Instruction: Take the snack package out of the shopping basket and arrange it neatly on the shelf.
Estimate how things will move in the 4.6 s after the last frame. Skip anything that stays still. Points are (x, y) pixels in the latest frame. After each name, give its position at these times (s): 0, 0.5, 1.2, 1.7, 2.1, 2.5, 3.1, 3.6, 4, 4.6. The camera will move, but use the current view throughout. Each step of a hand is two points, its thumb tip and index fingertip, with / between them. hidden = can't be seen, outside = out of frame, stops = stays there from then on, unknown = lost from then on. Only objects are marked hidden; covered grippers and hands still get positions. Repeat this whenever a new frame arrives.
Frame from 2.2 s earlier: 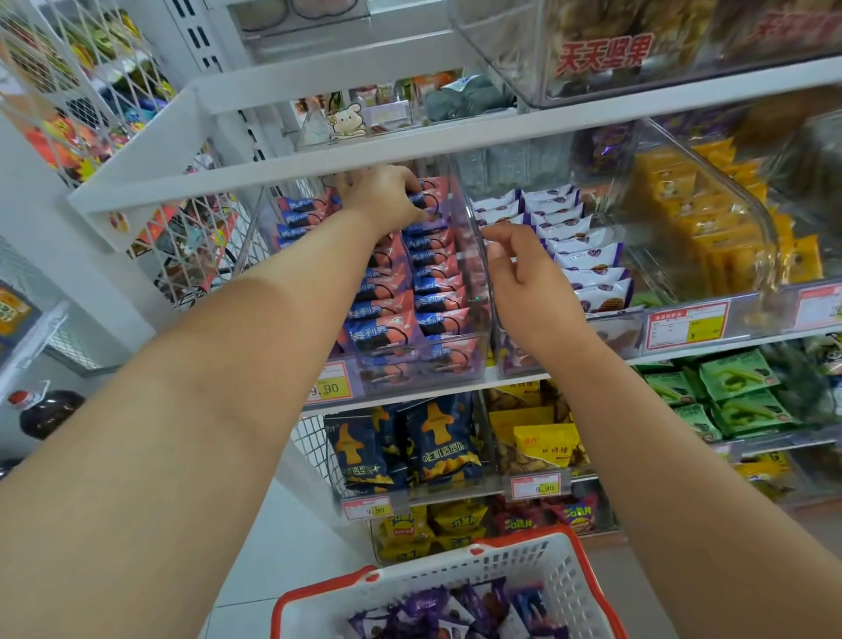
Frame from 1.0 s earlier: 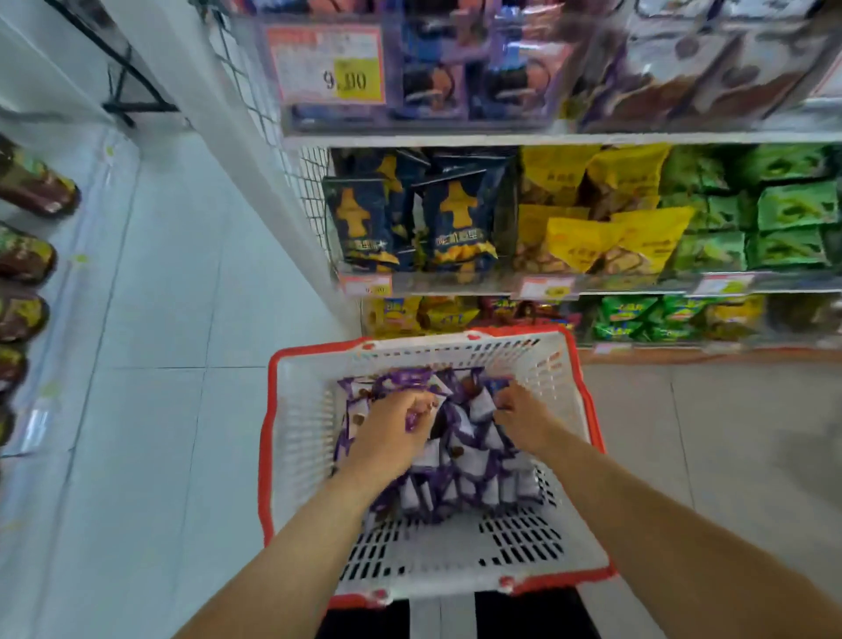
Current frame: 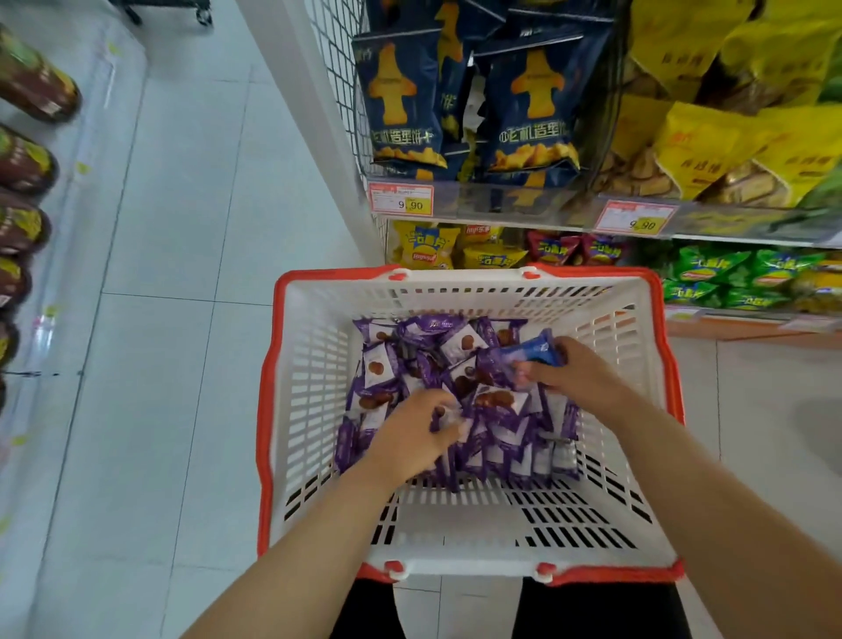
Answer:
blue and pink cookie packet: (520, 356) (423, 413) (380, 394) (347, 383) (331, 377) (324, 378) (442, 282) hidden hidden hidden
left hand: (468, 421)/(460, 396) (430, 416)/(418, 408) (363, 382)/(377, 393) (344, 386)/(340, 373) (329, 387)/(327, 371) (328, 383)/(328, 367) (419, 276)/(425, 252) unknown
right hand: (511, 364)/(528, 356) (519, 383)/(545, 363) (449, 407)/(435, 395) (478, 394)/(467, 384) (380, 483)/(368, 444) (468, 460)/(468, 423) (466, 285)/(464, 241) unknown

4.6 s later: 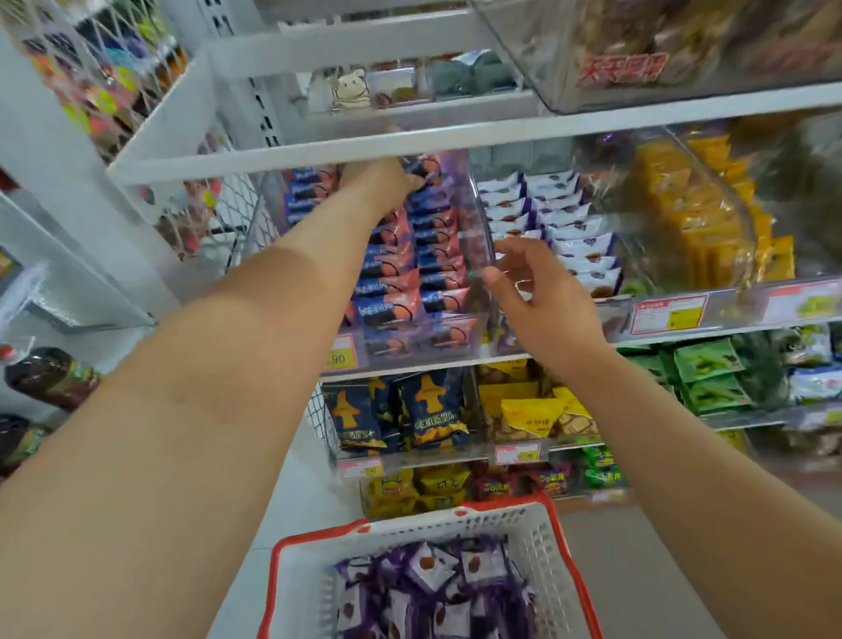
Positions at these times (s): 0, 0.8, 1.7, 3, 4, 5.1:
purple and white snack packet: hidden hidden hidden hidden outside (712, 366)
left hand: (422, 165)/(398, 159) (427, 199)/(415, 176) (358, 311)/(338, 263) outside outside (685, 380)/(647, 326)
right hand: (489, 268)/(498, 240) (480, 275)/(496, 241) (406, 255)/(407, 221) (548, 637)/(532, 619) (498, 631)/(478, 605) (698, 380)/(685, 348)

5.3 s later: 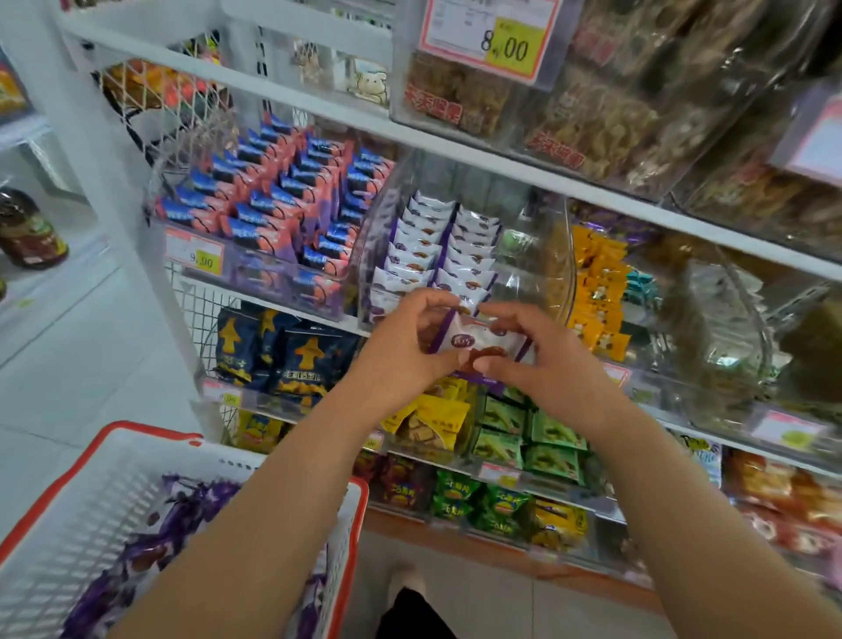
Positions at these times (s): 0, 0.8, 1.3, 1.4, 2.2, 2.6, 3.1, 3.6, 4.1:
purple and white snack packet: (482, 345) (533, 227) (530, 223) (528, 223) (523, 237) (527, 240) (552, 223) stops
left hand: (468, 354)/(459, 303) (522, 234)/(505, 203) (515, 226)/(519, 212) (513, 226)/(516, 214) (511, 238)/(509, 217) (494, 230)/(503, 226) (489, 276)/(494, 269) (244, 599)/(241, 582) (242, 634)/(257, 600)
right hand: (473, 358)/(478, 306) (551, 307)/(566, 274) (538, 316)/(563, 278) (537, 315)/(562, 277) (533, 311)/(562, 274) (530, 313)/(560, 274) (525, 338)/(532, 299) (303, 574)/(295, 576) (314, 603)/(305, 603)

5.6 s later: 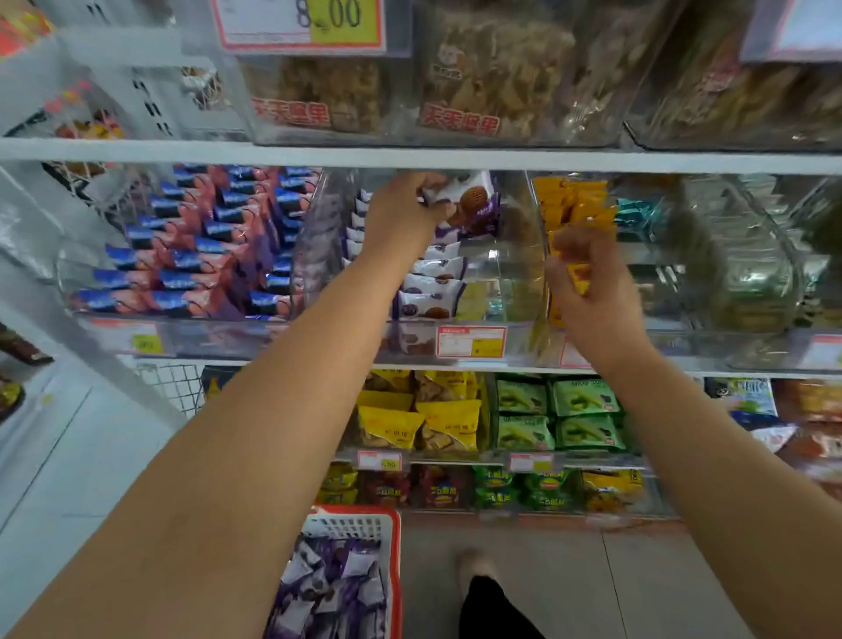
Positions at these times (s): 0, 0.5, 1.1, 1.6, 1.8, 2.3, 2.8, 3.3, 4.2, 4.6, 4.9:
purple and white snack packet: (463, 202) (482, 199) (484, 222) stops
purple and white snack packet: hidden hidden hidden hidden hidden hidden hidden hidden (369, 468) (452, 245) (482, 191)
left hand: (451, 205)/(441, 183) (472, 190)/(449, 190) (464, 215)/(469, 211) (458, 226)/(460, 211) (470, 227)/(464, 205) (446, 242)/(450, 238) (260, 557)/(267, 551) outside/(312, 621) (372, 481)/(345, 413) (446, 256)/(436, 224) (482, 189)/(459, 175)
right hand: (555, 257)/(558, 237) (546, 267)/(551, 252) (542, 264)/(547, 256) (545, 264)/(548, 254) (545, 264)/(548, 255) (515, 309)/(516, 271) (323, 580)/(320, 582) (364, 632)/(359, 630) (376, 473)/(381, 450) (559, 283)/(563, 265) (573, 275)/(579, 258)

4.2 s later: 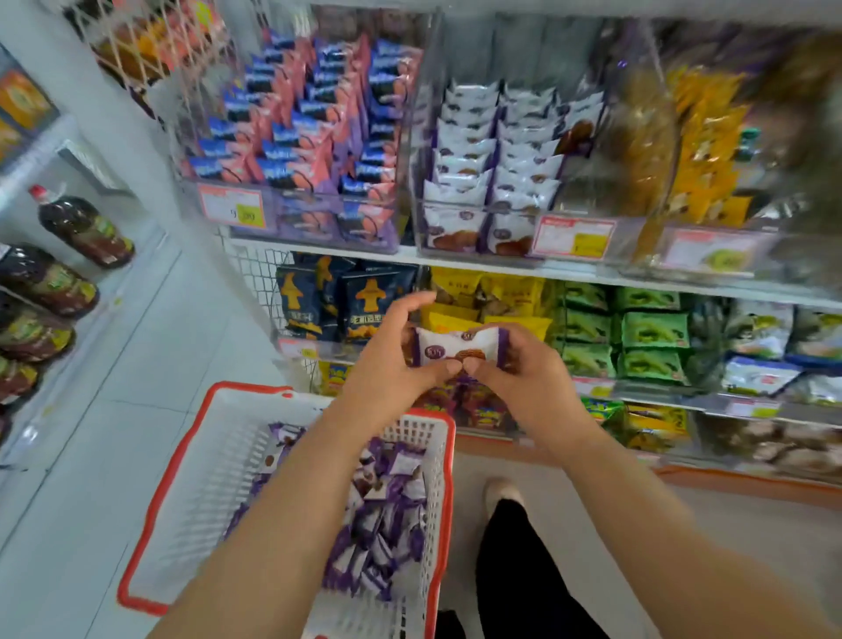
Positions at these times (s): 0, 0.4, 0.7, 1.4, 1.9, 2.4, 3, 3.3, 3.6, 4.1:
purple and white snack packet: (459, 352) (569, 129) (594, 83) (581, 130) (581, 130) (579, 131) (578, 133) (578, 133) (576, 144) (577, 145)
left hand: (463, 363)/(441, 296) (564, 139)/(554, 104) (599, 77)/(569, 63) (577, 127)/(580, 106) (571, 122)/(580, 104) (579, 122)/(573, 93) (586, 135)/(571, 97) (586, 135)/(569, 101) (563, 153)/(564, 120) (550, 139)/(568, 110)
right hand: (465, 358)/(469, 339) (702, 163)/(713, 142) (703, 169)/(713, 150) (682, 181)/(688, 169) (677, 184)/(683, 174) stops

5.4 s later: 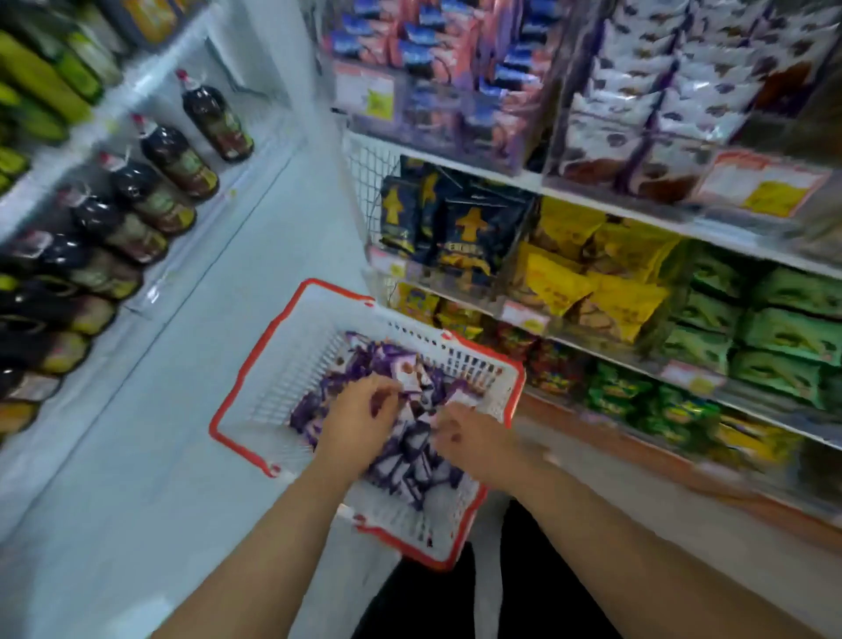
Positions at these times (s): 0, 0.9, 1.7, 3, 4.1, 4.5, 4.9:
purple and white snack packet: hidden (390, 439) (573, 235) (787, 88) (820, 71) (796, 86) hidden
left hand: (395, 396)/(401, 389) (362, 440)/(358, 416) (559, 233)/(552, 209) (797, 77)/(806, 45) outside/(841, 33) (465, 316)/(469, 315) (434, 442)/(432, 443)
right hand: (434, 432)/(433, 422) (414, 417)/(407, 418) (620, 217)/(629, 211) outside outside (511, 370)/(507, 358) (477, 423)/(470, 416)

